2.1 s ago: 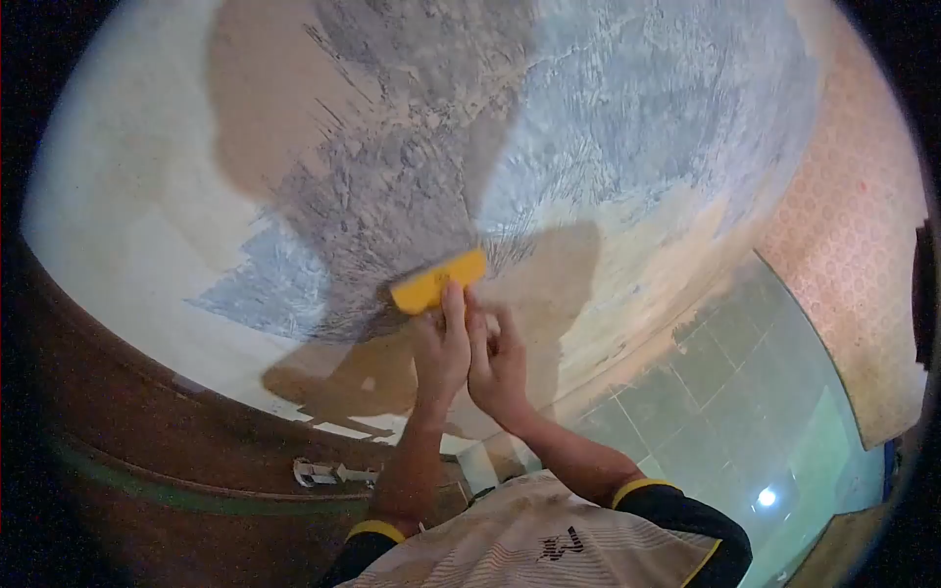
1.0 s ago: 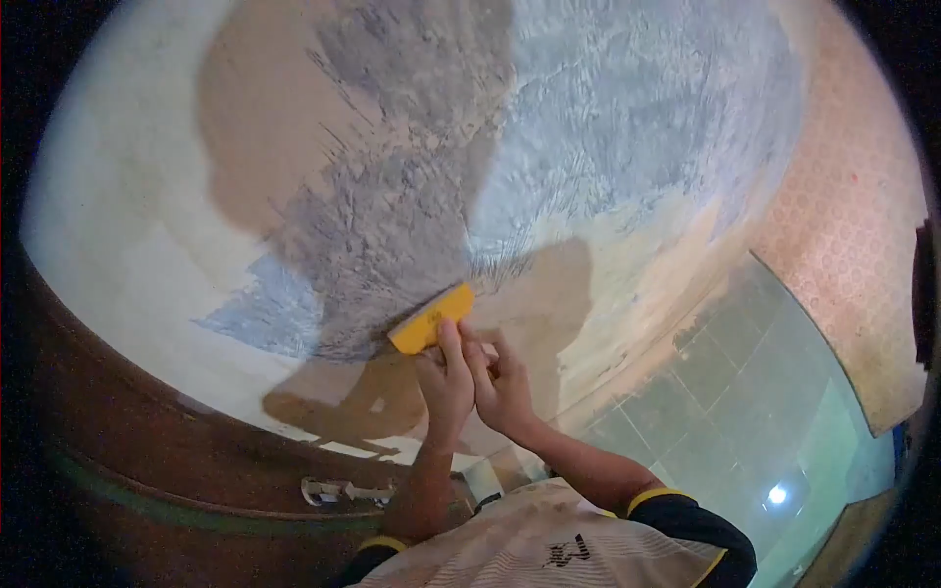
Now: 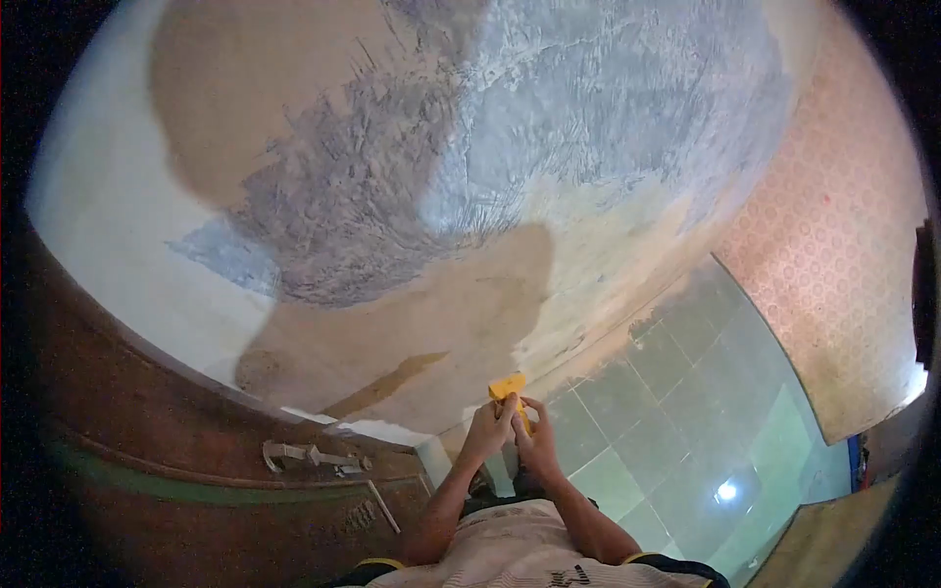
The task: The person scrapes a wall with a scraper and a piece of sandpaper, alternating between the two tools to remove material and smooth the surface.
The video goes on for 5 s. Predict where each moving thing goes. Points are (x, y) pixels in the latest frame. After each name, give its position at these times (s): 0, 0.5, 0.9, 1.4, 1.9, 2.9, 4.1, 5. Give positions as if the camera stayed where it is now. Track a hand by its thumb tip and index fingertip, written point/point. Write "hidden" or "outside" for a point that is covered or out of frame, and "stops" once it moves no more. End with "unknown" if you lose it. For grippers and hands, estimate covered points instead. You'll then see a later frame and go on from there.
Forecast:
yellow scraper: (513, 397) (556, 429) (611, 474) (628, 475) (624, 429) (634, 398) (623, 447) (642, 472)
piece of sandpaper: hidden (526, 460) (583, 511) (588, 503) (451, 231) (388, 177) (543, 464) (620, 509)
left hand: (514, 396)/(512, 411) (515, 442)/(532, 462) (585, 503)/(582, 497) (593, 502)/(587, 493) (462, 225)/(470, 192) (443, 260)/(429, 236) (551, 461)/(539, 462) (618, 505)/(615, 504)
right hand: (515, 415)/(522, 398) (537, 456)/(546, 467) (587, 510)/(587, 508) (605, 510)/(620, 509) (596, 453)/(612, 460) (613, 414)/(625, 426) (604, 471)/(612, 483) (622, 501)/(634, 500)

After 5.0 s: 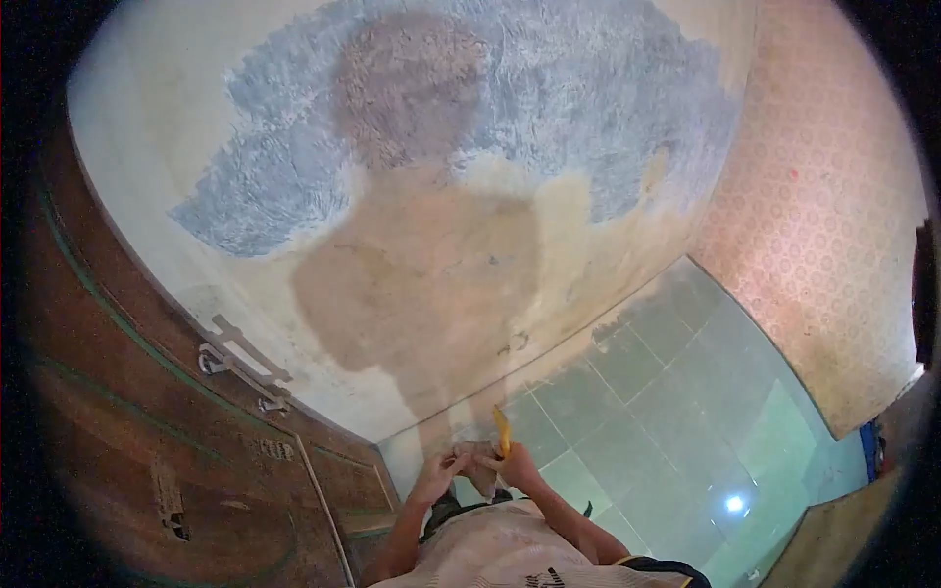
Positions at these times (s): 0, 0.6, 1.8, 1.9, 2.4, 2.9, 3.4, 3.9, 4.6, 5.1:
yellow scraper: (504, 432) (511, 430) (498, 417) (498, 415) (508, 418) (479, 417) (406, 366) (354, 316) (373, 295) (370, 290)
piece of sandpaper: (476, 466) (470, 465) (454, 451) (450, 450) (461, 457) (417, 437) (308, 409) (334, 344) (365, 315) (362, 312)
left hand: (466, 457)/(471, 460) (459, 456)/(458, 450) (441, 440)/(449, 438) (437, 435)/(445, 434) (453, 452)/(456, 444) (423, 441)/(424, 433) (321, 398)/(332, 405) (344, 335)/(354, 338) (366, 302)/(378, 302) (361, 298)/(373, 295)
right hand: (479, 458)/(499, 463) (482, 459)/(498, 465) (471, 446)/(471, 450) (469, 448)/(477, 453) (478, 445)/(491, 452) (481, 428)/(484, 435) (404, 380)/(407, 381) (359, 311)/(355, 334) (370, 291)/(386, 308) (372, 286)/(384, 303)

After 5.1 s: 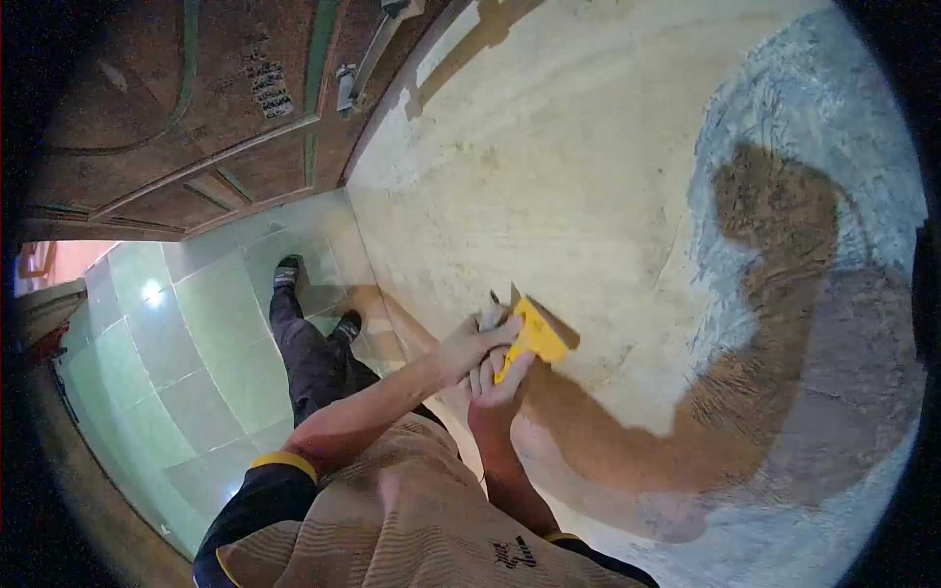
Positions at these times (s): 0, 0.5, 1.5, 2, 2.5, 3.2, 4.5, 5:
yellow scraper: (526, 341) (528, 321) (516, 324) (507, 288) (541, 333) (591, 308) (529, 236) (564, 81)
piece of sandpaper: (493, 313) (488, 294) (480, 297) (458, 263) (484, 275) (678, 51) (462, 141) (510, 37)
left hand: (517, 324)/(518, 335) (513, 303)/(515, 313) (507, 303)/(508, 314) (490, 263)/(486, 285) (517, 287)/(505, 292) (692, 50)/outside (497, 167)/(499, 164) (536, 22)/(531, 87)
right hand: (533, 349)/(497, 367) (526, 332)/(494, 351) (526, 333)/(488, 342) (508, 298)/(474, 319) (530, 333)/(498, 344) (568, 305)/(525, 316) (528, 263)/(451, 245) (526, 61)/(494, 75)

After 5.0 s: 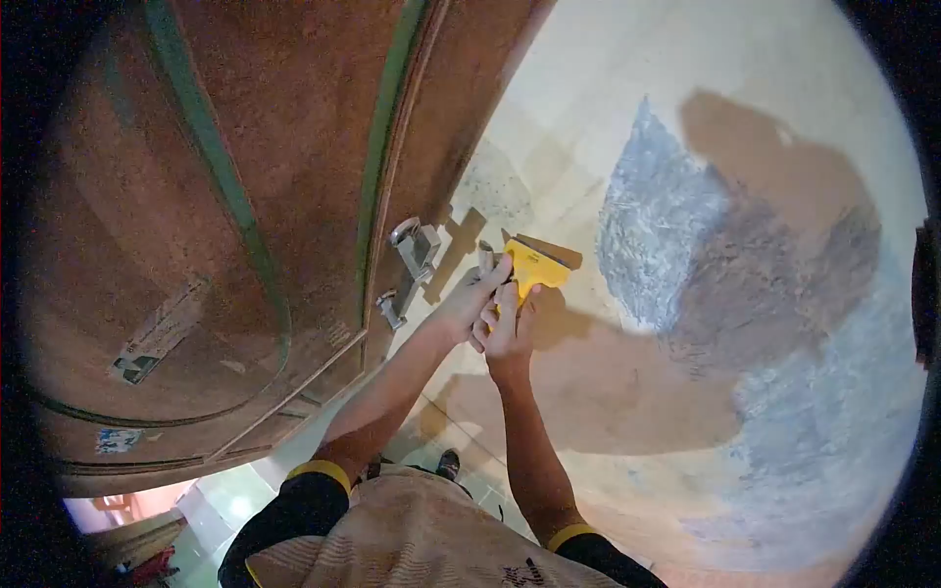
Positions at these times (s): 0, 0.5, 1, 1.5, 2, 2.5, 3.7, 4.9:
yellow scraper: (528, 278) (533, 278) (531, 272) (541, 297) (550, 305) (530, 304) (561, 271) (575, 285)
piece of sandpaper: (487, 262) (495, 258) (489, 248) (502, 273) (511, 290) (494, 287) (528, 242) (538, 259)
left hand: (497, 253)/(510, 278) (510, 251)/(510, 280) (510, 244)/(506, 280) (520, 274)/(520, 294) (530, 286)/(537, 304) (509, 279)/(512, 304) (554, 243)/(542, 269) (564, 260)/(558, 282)
right hand: (510, 288)/(498, 299) (513, 285)/(497, 294) (513, 281)/(487, 285) (524, 299)/(505, 312) (535, 311)/(514, 327) (515, 308)/(499, 326) (558, 272)/(523, 286) (574, 283)/(541, 308)

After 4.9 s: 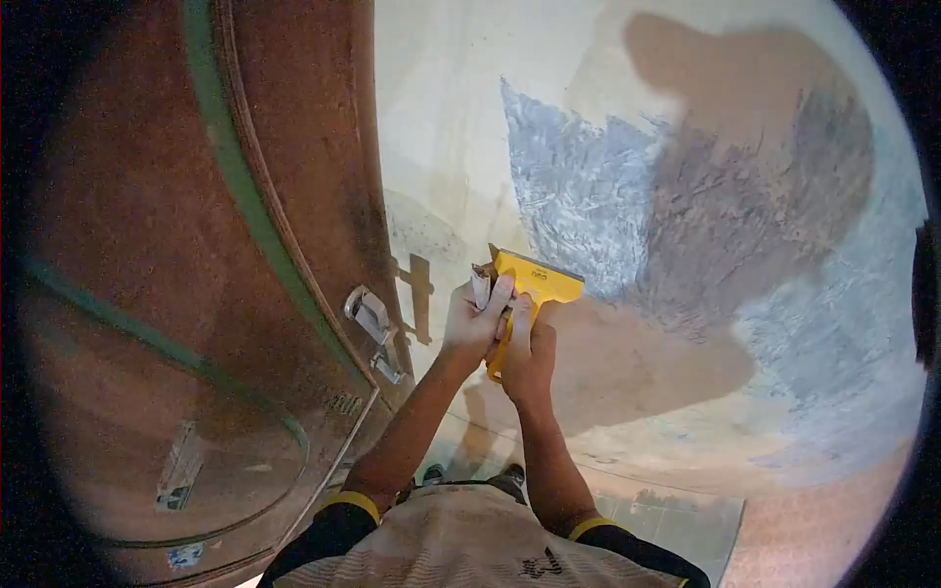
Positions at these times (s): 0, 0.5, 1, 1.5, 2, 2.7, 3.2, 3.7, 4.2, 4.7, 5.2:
yellow scraper: (528, 298) (523, 295) (519, 271) (520, 289) (512, 256) (509, 274) (514, 248) (504, 258) (498, 230) (505, 200) (509, 247)
piece of sandpaper: (481, 287) (474, 281) (464, 268) (470, 283) (453, 246) (450, 272) (456, 243) (447, 251) (438, 222) (436, 194) (450, 233)
left hand: (507, 278)/(511, 300) (505, 277)/(503, 290) (492, 251)/(495, 270) (495, 271)/(498, 292) (487, 238)/(486, 262) (478, 255)/(482, 285) (487, 228)/(489, 251) (480, 232)/(478, 261) (470, 209)/(474, 235) (474, 174)/(476, 206) (488, 222)/(478, 262)
right hand: (523, 299)/(501, 333) (517, 296)/(490, 312) (494, 293)/(487, 303) (510, 299)/(488, 330) (479, 276)/(488, 274) (489, 288)/(475, 300) (482, 270)/(507, 259) (492, 261)/(480, 274) (486, 233)/(469, 247) (491, 197)/(474, 214) (501, 245)/(481, 270)

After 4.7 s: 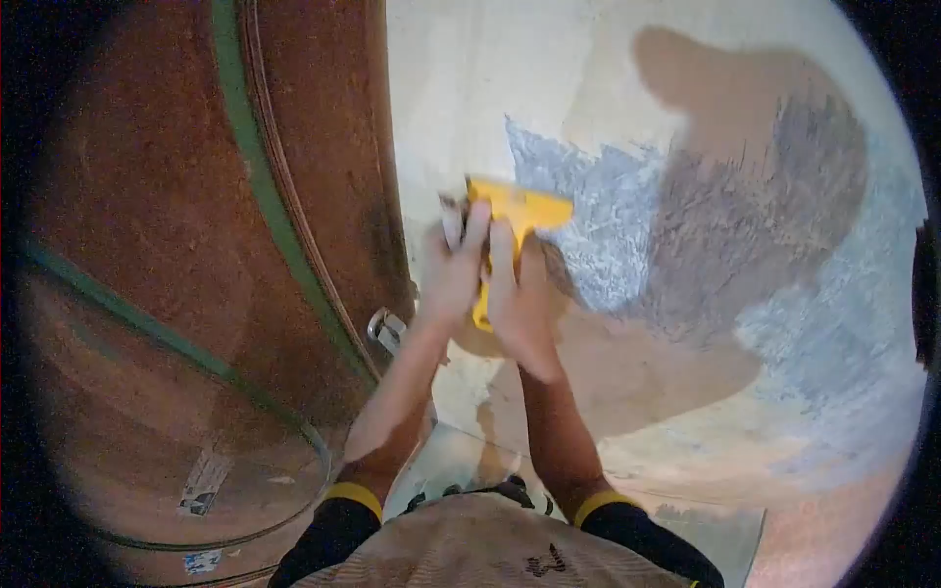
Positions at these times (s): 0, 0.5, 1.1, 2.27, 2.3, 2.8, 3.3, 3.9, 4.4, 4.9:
yellow scraper: (513, 226) (519, 268) (539, 323) (584, 321) (582, 321) (585, 320) (588, 325) (567, 315) (552, 304) (556, 304)
piece of sandpaper: (451, 222) (465, 257) (496, 318) (537, 324) (537, 325) (535, 329) (541, 329) (519, 320) (503, 310) (503, 312)
left hand: (484, 203)/(488, 232) (499, 246)/(491, 283) (525, 309)/(525, 324) (564, 316)/(576, 325) (565, 316)/(577, 323) (560, 334)/(551, 315) (569, 341)/(560, 314) (548, 315)/(553, 316) (528, 301)/(539, 304) (529, 301)/(542, 303)
right hand: (501, 224)/(487, 239) (512, 267)/(494, 290) (536, 324)/(528, 326) (574, 338)/(578, 346) (570, 338)/(580, 338) (565, 346)/(569, 327) (556, 364)/(560, 333) (554, 353)/(552, 319) (535, 345)/(533, 313) (548, 338)/(543, 304)

